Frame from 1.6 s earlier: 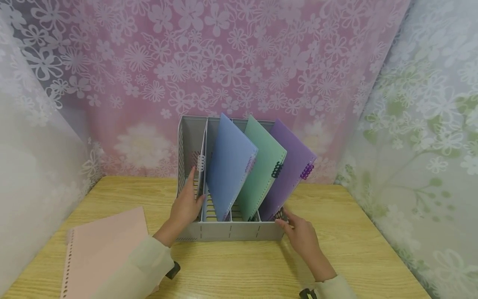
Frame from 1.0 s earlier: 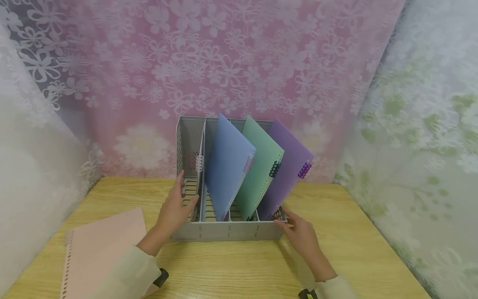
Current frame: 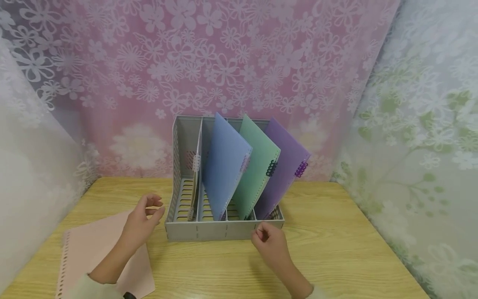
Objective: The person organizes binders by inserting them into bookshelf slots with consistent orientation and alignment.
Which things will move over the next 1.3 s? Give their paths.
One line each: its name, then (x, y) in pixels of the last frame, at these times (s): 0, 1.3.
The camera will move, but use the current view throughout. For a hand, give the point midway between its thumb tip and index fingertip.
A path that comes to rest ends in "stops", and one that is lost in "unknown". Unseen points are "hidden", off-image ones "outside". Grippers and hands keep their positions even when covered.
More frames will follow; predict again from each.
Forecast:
left hand: (169, 202) (134, 220)
right hand: (262, 236) (195, 251)

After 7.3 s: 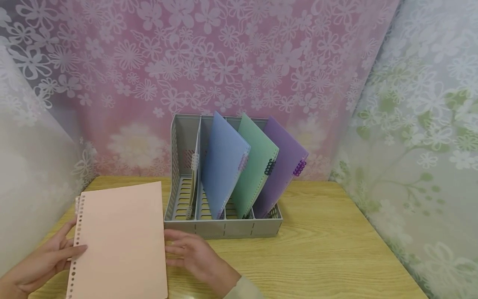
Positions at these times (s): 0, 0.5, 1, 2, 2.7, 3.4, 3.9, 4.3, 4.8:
pink ring binder: (119, 245) (131, 242) (144, 242) (158, 242) (157, 241) (158, 240) (168, 246) (180, 247) (194, 247)
right hand: (174, 236) (183, 230) (196, 231) (209, 230) (210, 229) (216, 229) (226, 231) (235, 231) (245, 230)

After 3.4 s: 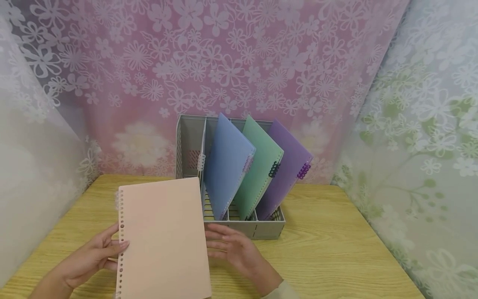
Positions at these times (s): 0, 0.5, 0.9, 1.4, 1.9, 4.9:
pink ring binder: (162, 239) (173, 245) (185, 247) (198, 247) (200, 247) (154, 218)
left hand: (130, 231) (144, 236) (156, 236) (169, 235) (174, 235) (130, 216)
right hand: (220, 229) (230, 232) (239, 232) (248, 231) (254, 230) (278, 209)

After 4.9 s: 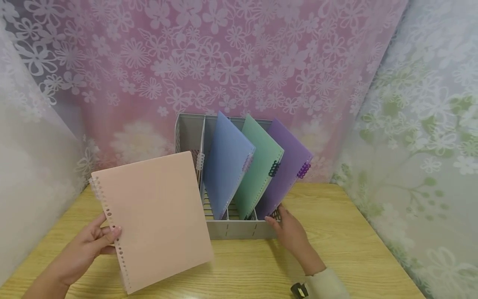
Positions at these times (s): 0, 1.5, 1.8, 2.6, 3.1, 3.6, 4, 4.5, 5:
pink ring binder: (153, 218) (120, 173) (126, 163) (157, 150) (170, 149) (181, 154) (189, 158) (190, 160) (194, 161)
left hand: (128, 217) (112, 189) (120, 181) (152, 170) (167, 176) (176, 172) (183, 172) (188, 173) (191, 175)

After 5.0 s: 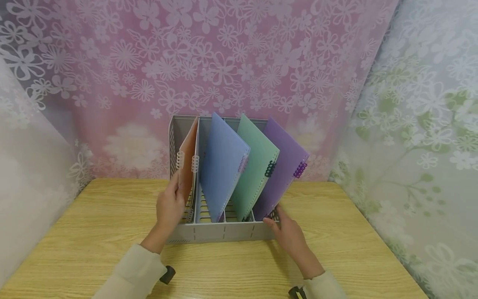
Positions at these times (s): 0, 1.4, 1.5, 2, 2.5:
left hand: (186, 177) (195, 180) stops

